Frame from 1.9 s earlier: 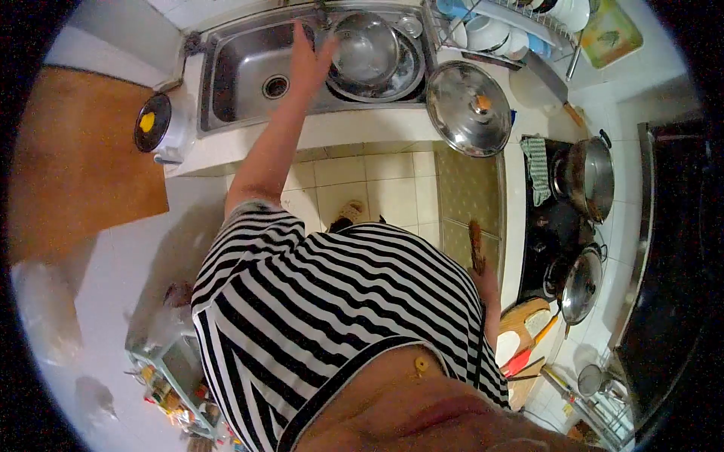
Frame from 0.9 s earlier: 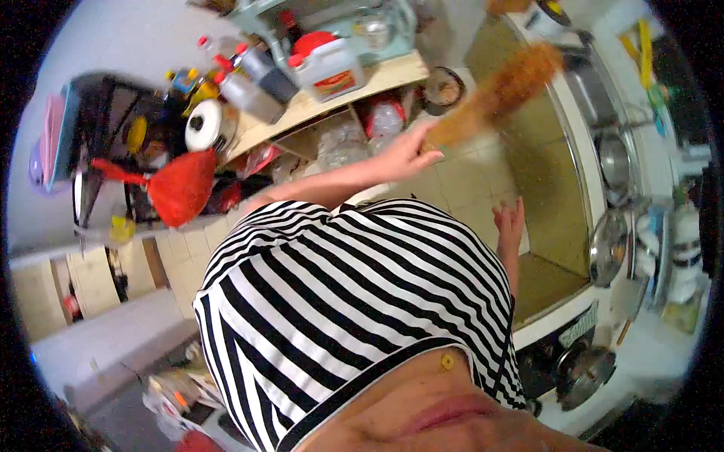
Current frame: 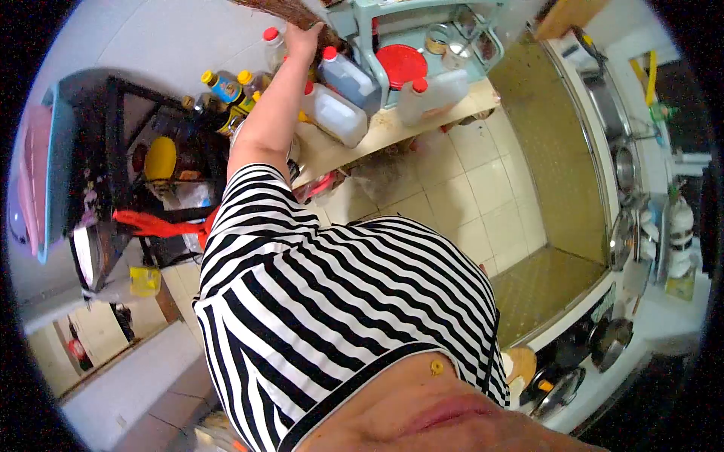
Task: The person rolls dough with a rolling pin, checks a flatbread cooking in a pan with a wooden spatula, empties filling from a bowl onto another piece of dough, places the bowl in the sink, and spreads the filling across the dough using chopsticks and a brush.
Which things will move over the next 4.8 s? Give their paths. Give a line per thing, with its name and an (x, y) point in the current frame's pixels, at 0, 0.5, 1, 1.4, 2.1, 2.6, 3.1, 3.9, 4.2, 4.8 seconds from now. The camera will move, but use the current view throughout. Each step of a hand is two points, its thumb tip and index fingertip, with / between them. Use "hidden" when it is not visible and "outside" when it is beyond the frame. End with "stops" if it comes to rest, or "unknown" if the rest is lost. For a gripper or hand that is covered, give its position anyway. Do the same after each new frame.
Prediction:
brown bamboo pot brush: (290, 11) (272, 30) (272, 30) (272, 30) hidden hidden hidden hidden hidden hidden
pair of wooden chopsticks: hidden hidden (346, 430) (346, 430) (346, 430) (343, 430) (349, 441) (354, 441) (363, 437) (365, 441)
left hand: (323, 23)/(305, 17) (312, 39)/(303, 35) (472, 272)/(477, 244) (443, 353)/(459, 338) (406, 411)/(413, 416) stops
right hand: (473, 267)/(478, 263) (462, 305)/(470, 301) (420, 381)/(433, 380) (362, 406)/(369, 407) (328, 422)/(326, 421) (330, 431)/(332, 432) (335, 442)/(338, 444) (344, 447)/(348, 444) (356, 443)/(359, 439) (363, 445)/(366, 441)

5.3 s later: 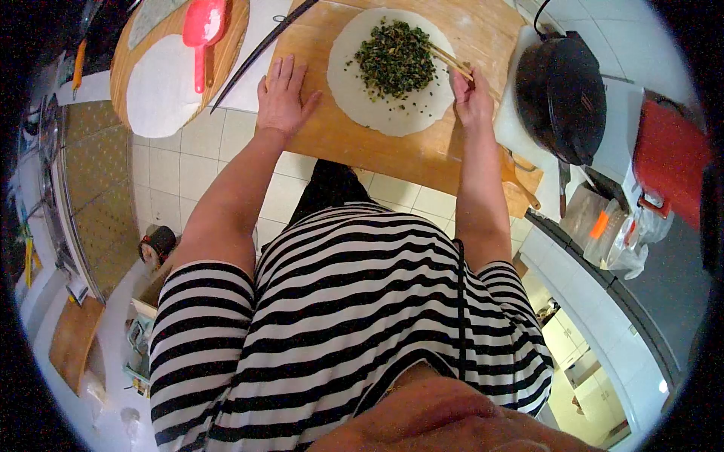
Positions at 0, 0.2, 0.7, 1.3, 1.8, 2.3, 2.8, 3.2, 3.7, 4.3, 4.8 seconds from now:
pair of wooden chopsticks: (455, 64) (458, 63) (436, 60) (437, 92) (416, 82) (412, 78) (433, 99) (434, 108) (429, 124) (446, 116) (439, 125)
right hand: (477, 67)/(466, 64) (477, 65)/(467, 61) (458, 61)/(450, 59) (463, 95)/(453, 91) (443, 85)/(435, 83) (440, 83)/(432, 80) (453, 102)/(444, 98) (453, 108)/(444, 106) (443, 116)/(434, 115) (466, 116)/(456, 110) (458, 121)/(448, 116)

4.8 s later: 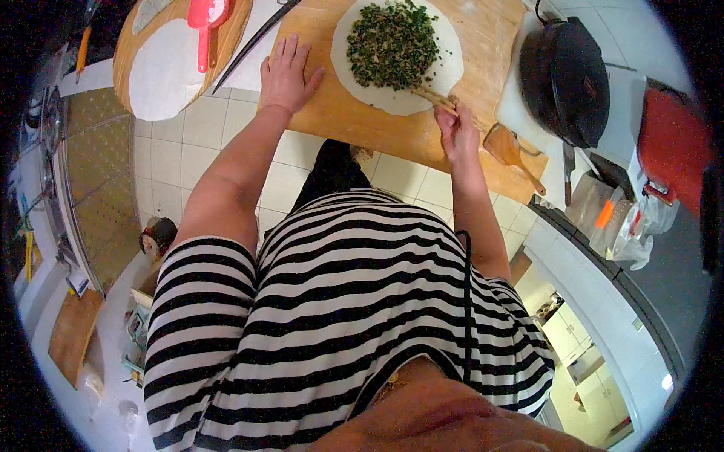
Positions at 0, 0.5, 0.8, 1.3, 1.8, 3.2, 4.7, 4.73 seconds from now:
pair of wooden chopsticks: (443, 104) (443, 114) (453, 119) (438, 118) (392, 128) (441, 85) (411, 63) (414, 63)
left hand: (318, 68)/(306, 39) (317, 67)/(305, 40) (319, 66)/(307, 40) (315, 57)/(312, 29) (320, 53)/(328, 29) stops
right hand: (462, 101)/(452, 96) (462, 112)/(453, 107) (475, 126)/(466, 119) (458, 155)/(453, 143) (410, 155)/(406, 141) (458, 108)/(452, 99) (438, 77)/(432, 72) (437, 78)/(431, 72)

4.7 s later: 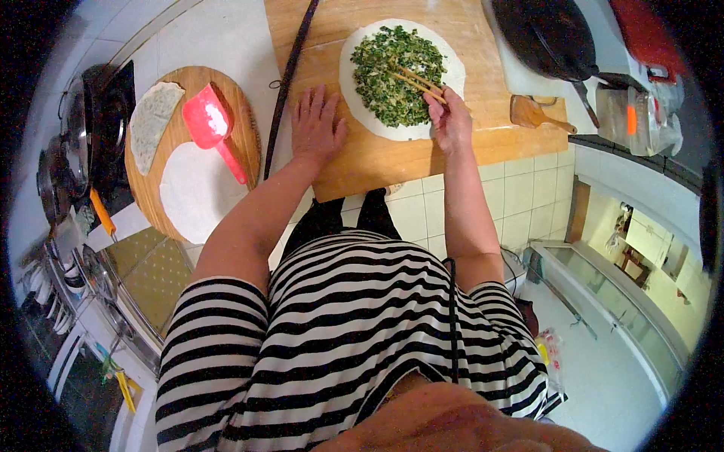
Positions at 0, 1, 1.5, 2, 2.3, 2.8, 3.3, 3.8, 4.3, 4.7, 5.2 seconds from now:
pair of wooden chopsticks: (423, 85) (430, 79) (461, 81) (467, 92) (452, 90) (442, 99) (449, 88) (475, 113) (470, 120) (464, 133) (458, 144)
right hand: (450, 89)/(441, 85) (457, 83)/(448, 78) (483, 91)/(474, 84) (489, 105)/(481, 99) (479, 105)/(470, 98) (471, 107)/(461, 101) (479, 104)/(471, 98) (499, 130)/(491, 123) (493, 138)/(485, 130) (489, 147)/(481, 140) (482, 161)/(475, 154)

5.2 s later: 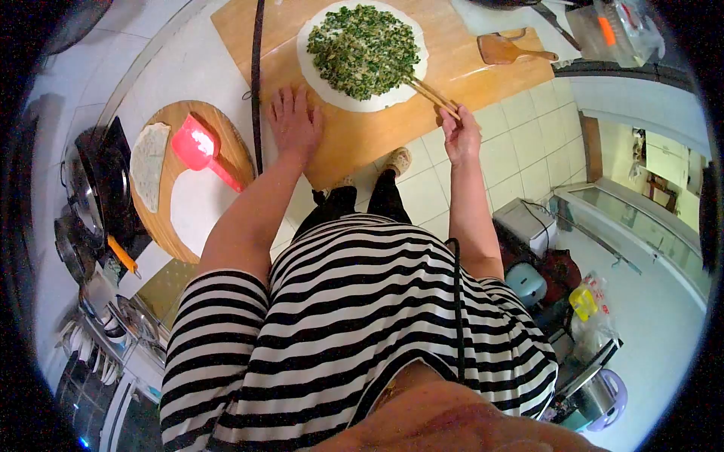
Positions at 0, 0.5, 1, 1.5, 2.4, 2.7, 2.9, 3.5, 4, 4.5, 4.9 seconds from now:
pair of wooden chopsticks: (436, 98) (421, 113) (410, 118) (384, 86) (416, 90) (399, 96) (397, 76) (397, 53) (383, 54) (374, 64) (369, 65)
right hand: (465, 108)/(456, 103) (453, 122)/(444, 117) (438, 120)/(428, 115) (413, 91)/(405, 88) (442, 99)/(432, 94) (427, 97)/(419, 93) (424, 78)/(415, 75) (430, 62)/(421, 59) (414, 59)/(407, 57) (403, 64)/(397, 62) (401, 64)/(395, 63)

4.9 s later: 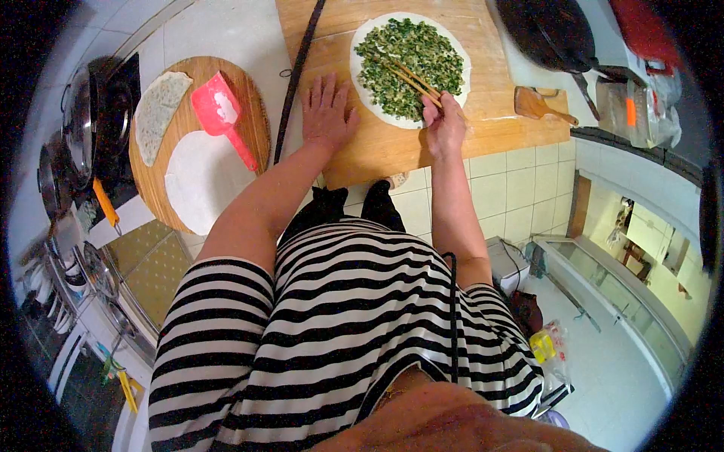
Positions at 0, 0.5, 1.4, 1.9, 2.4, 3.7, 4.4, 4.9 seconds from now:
pair of wooden chopsticks: (417, 84) (443, 80) (454, 65) (458, 62) (465, 71) (482, 122) (464, 125) (447, 136)
right hand: (448, 94)/(442, 90) (467, 94)/(461, 90) (475, 72)/(468, 69) (481, 71)/(475, 67) (488, 79)/(481, 76) (505, 143)/(496, 136) (484, 137)/(477, 131) (471, 143)/(464, 136)

